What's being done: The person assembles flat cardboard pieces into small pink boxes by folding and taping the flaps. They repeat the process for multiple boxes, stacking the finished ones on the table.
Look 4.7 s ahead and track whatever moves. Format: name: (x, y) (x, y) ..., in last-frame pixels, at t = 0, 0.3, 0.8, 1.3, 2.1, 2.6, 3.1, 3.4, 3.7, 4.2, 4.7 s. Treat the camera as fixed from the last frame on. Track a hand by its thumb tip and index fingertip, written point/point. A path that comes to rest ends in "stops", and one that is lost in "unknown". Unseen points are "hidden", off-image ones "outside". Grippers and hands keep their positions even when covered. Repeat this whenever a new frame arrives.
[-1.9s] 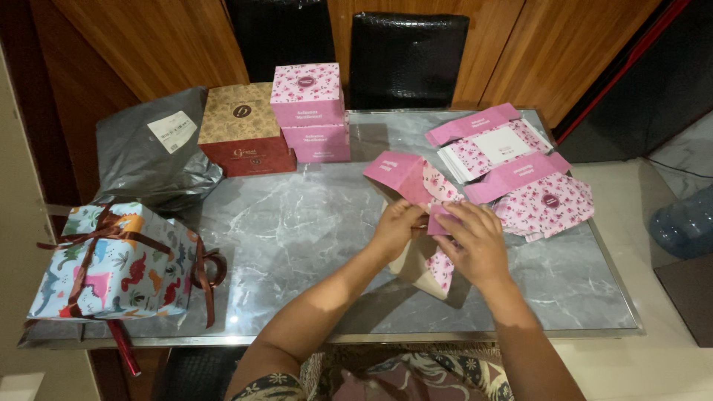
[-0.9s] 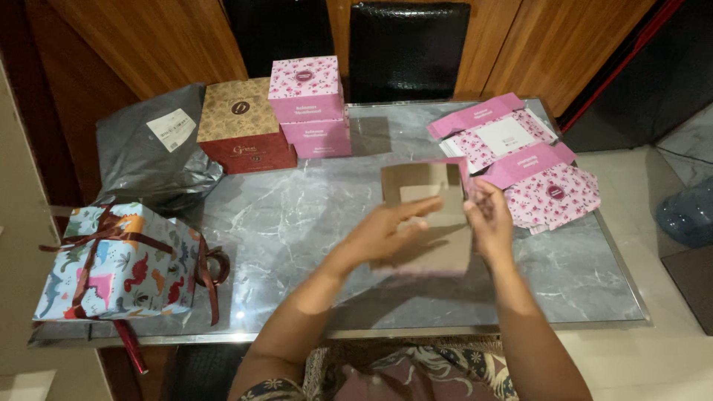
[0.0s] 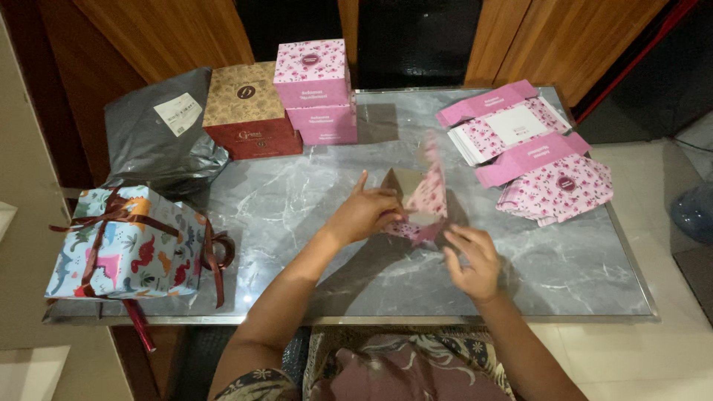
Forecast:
pink floral box: (418, 207) (415, 205) (424, 202) (424, 204) (425, 231) (420, 220) (412, 222) (412, 221) (412, 223) (415, 225) (436, 218)
left hand: (397, 220)/(397, 216) (401, 218)/(407, 212) (412, 219)/(415, 206) (419, 223)/(421, 210) (376, 226)/(393, 214) (364, 217)/(373, 203) (378, 217)/(378, 202) (378, 216)/(377, 200) (378, 216)/(378, 200) (382, 218)/(382, 213) (411, 248)/(394, 195)
right hand: (450, 247)/(452, 236) (431, 239)/(426, 225) (452, 216)/(456, 212) (439, 221)/(435, 213) (456, 248)/(461, 196) (445, 228)/(466, 195) (438, 225)/(444, 202) (437, 225)/(444, 200) (438, 225)/(442, 202) (440, 226)/(446, 203) (459, 236)/(479, 199)

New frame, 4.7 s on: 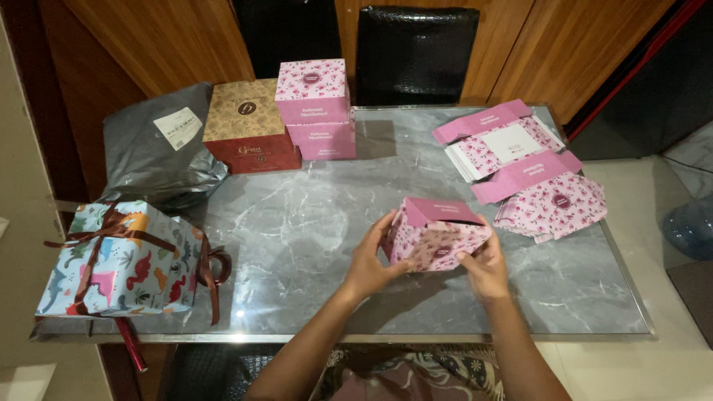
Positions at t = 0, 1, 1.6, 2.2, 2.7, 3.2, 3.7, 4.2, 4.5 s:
pink floral box: (435, 236) (400, 233) (406, 234) (393, 244) (386, 210) (309, 75) (301, 58) (311, 62) (311, 62)
left hand: (410, 266)/(392, 213) (380, 261)/(361, 199) (386, 231)/(372, 193) (372, 220)/(372, 220) (361, 238)/(346, 203) (285, 113)/(271, 88) (277, 81)/(269, 65) (339, 162)/(307, 142) (402, 214)/(392, 184)
right hand: (457, 253)/(476, 217) (430, 267)/(464, 224) (432, 240)/(439, 215) (424, 250)/(434, 216) (423, 223)/(421, 208) (356, 103)/(356, 88) (343, 70)/(338, 63) (408, 163)/(419, 139) (477, 218)/(493, 186)

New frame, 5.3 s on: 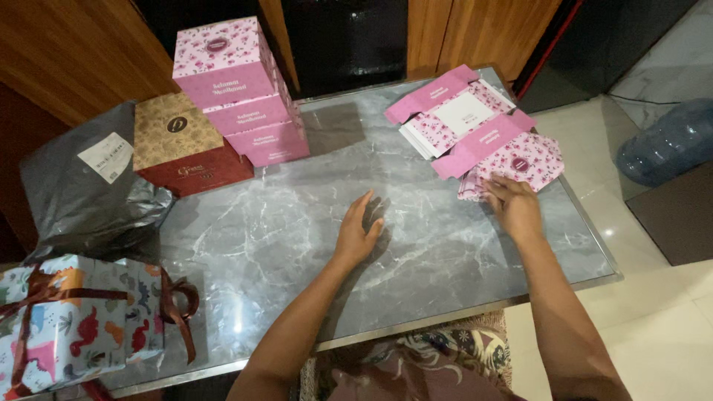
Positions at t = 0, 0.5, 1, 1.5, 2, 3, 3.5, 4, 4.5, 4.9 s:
flat pink floral box blank with brown inside: (481, 138) (483, 140) (482, 138) (390, 187) (363, 206) (368, 198) (367, 201) (366, 213) stops
left hand: (380, 220)/(369, 190) (380, 224)/(371, 194) (380, 227)/(374, 198) (358, 241)/(344, 210) (383, 292)/(361, 255) (389, 285)/(365, 248) (385, 282)/(366, 253) (377, 270)/(361, 224) (312, 236)/(291, 220) (338, 233)/(333, 207)
right hand: (488, 196)/(486, 183) (489, 192)/(499, 191) (550, 167)/(554, 167) (444, 231)/(437, 219) (420, 273)/(410, 256) (383, 260)/(370, 247) (428, 219)/(427, 193) (421, 242)/(440, 206) (451, 212)/(459, 195) (410, 227)/(409, 204)

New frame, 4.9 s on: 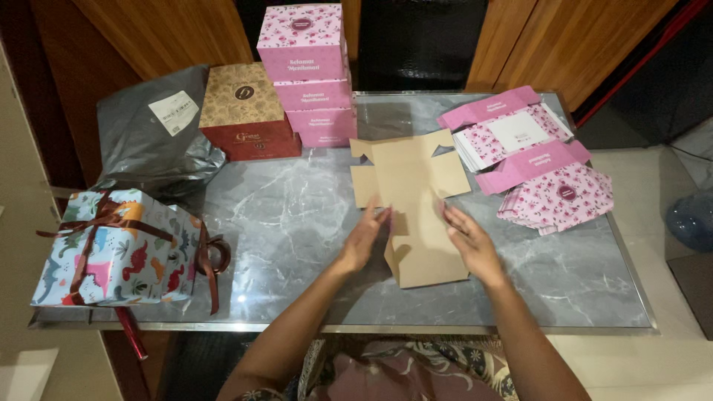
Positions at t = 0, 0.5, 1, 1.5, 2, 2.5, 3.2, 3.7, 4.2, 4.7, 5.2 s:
flat pink floral box blank with brown inside: (414, 208) (414, 232) (421, 234) (419, 231) (418, 234) (421, 236) (414, 264) (399, 235) (409, 217) (392, 211) (392, 203)
left hand: (378, 220)/(376, 196) (404, 280)/(408, 246) (350, 205)/(335, 188) (398, 198)/(397, 179) (352, 164)/(338, 150) (372, 160)/(360, 147) (353, 196)/(361, 187) (309, 219)/(310, 214) (352, 261)/(359, 265) (376, 264)/(380, 254) (371, 255)/(373, 254)
right hand: (447, 229)/(450, 208) (464, 229)/(473, 214) (478, 203)/(485, 190) (416, 243)/(420, 203) (421, 256)/(413, 214) (448, 163)/(441, 160) (440, 197)/(452, 156) (476, 246)/(479, 214) (452, 163)/(451, 163) (452, 208)/(448, 196) (419, 236)/(418, 231)

